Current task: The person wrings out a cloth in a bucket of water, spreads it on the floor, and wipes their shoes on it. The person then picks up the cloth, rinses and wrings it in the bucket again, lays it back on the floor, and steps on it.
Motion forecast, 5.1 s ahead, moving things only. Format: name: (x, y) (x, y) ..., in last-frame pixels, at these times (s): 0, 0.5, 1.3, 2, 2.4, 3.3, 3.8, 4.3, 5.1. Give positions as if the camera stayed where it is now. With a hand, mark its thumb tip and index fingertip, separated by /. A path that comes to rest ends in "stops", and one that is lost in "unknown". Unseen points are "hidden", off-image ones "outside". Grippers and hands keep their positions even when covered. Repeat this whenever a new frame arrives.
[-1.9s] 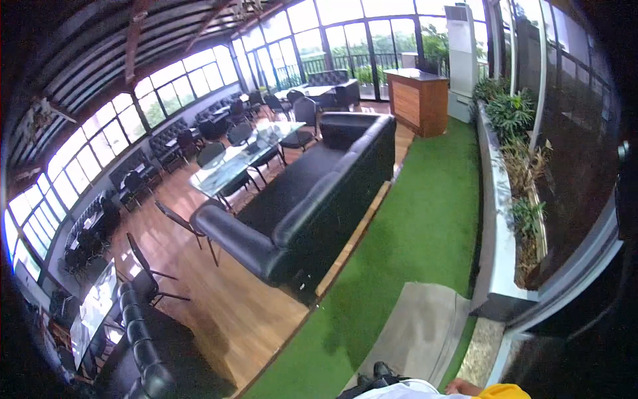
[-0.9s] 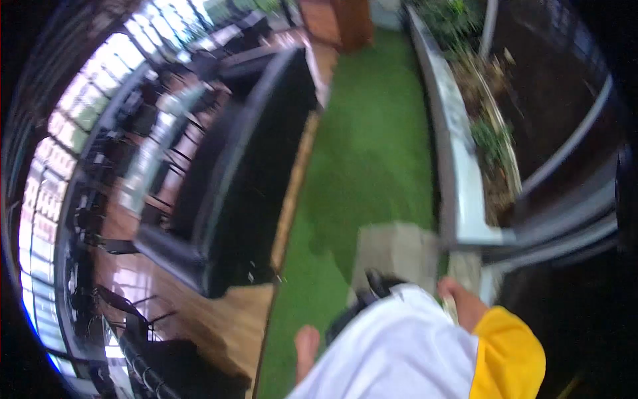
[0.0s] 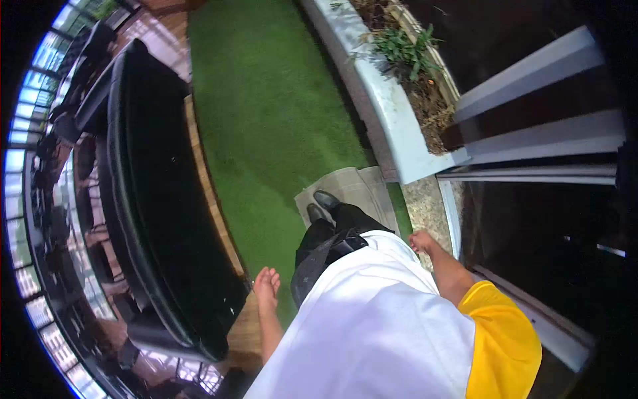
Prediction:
left hand: (268, 274)/(268, 270) (283, 276)/(284, 274) (298, 214)/(299, 214) (318, 192)/(318, 191) (344, 206)/(344, 209) (394, 221)/(386, 220) (421, 251)/(417, 250) (425, 252)/(418, 250) (442, 284)/(436, 281)
right hand: (411, 241)/(409, 243) (428, 241)/(428, 243) (444, 233)/(442, 233) (428, 272)/(424, 273) (434, 289)/(432, 287) (418, 328)/(413, 326) (414, 341)/(410, 340) (410, 352)/(407, 351) (411, 366)/(409, 365)

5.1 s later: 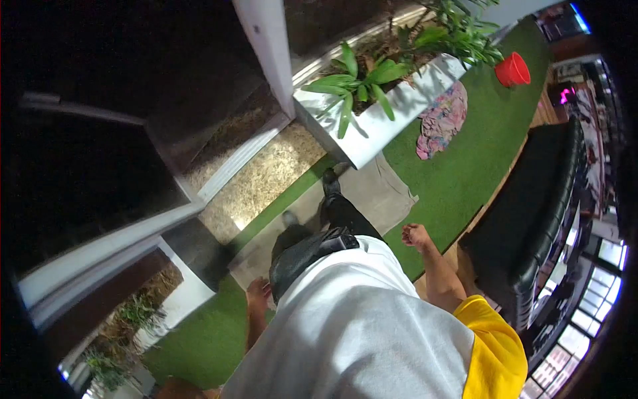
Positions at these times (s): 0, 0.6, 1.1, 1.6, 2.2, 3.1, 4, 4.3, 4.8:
left hand: (260, 280)/(263, 278) (289, 243)/(290, 251) (304, 209)/(307, 210) (335, 184)/(337, 185) (352, 169)/(354, 172) (389, 145)/(384, 145) (437, 143)/(428, 141) (452, 150)/(445, 148) (470, 172)/(463, 170)
right hand: (403, 229)/(402, 231) (425, 233)/(424, 234) (437, 228)/(436, 229) (448, 227)/(446, 228) (445, 237)/(443, 238) (434, 253)/(431, 252) (421, 276)/(418, 275) (412, 278)/(407, 276) (423, 285)/(419, 282)

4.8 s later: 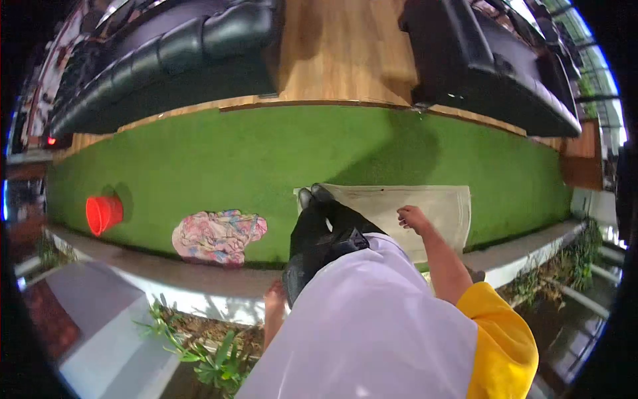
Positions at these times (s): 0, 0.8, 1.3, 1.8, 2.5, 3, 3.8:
left hand: (275, 284)/(276, 280) (283, 241)/(283, 239) (288, 230)/(289, 228) (276, 230)/(274, 229) (341, 235)/(338, 234) unknown
right hand: (401, 214)/(399, 215) (409, 245)/(405, 246) (426, 252)/(421, 254) (442, 250)/(439, 248) (465, 236)/(460, 240) unknown

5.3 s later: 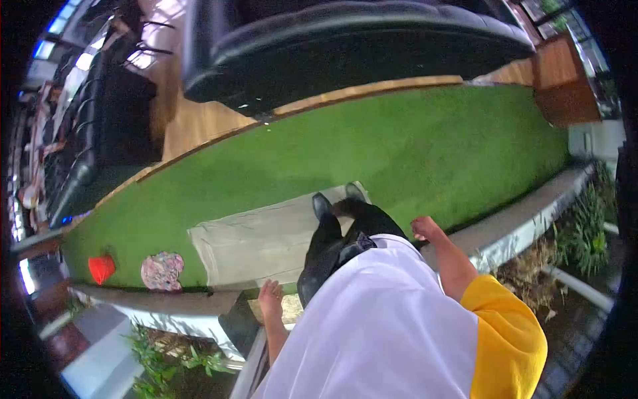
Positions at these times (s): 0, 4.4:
left hand: (271, 289)/(274, 282) (309, 326)/(312, 323)
right hand: (412, 224)/(412, 224) (384, 216)/(386, 215)

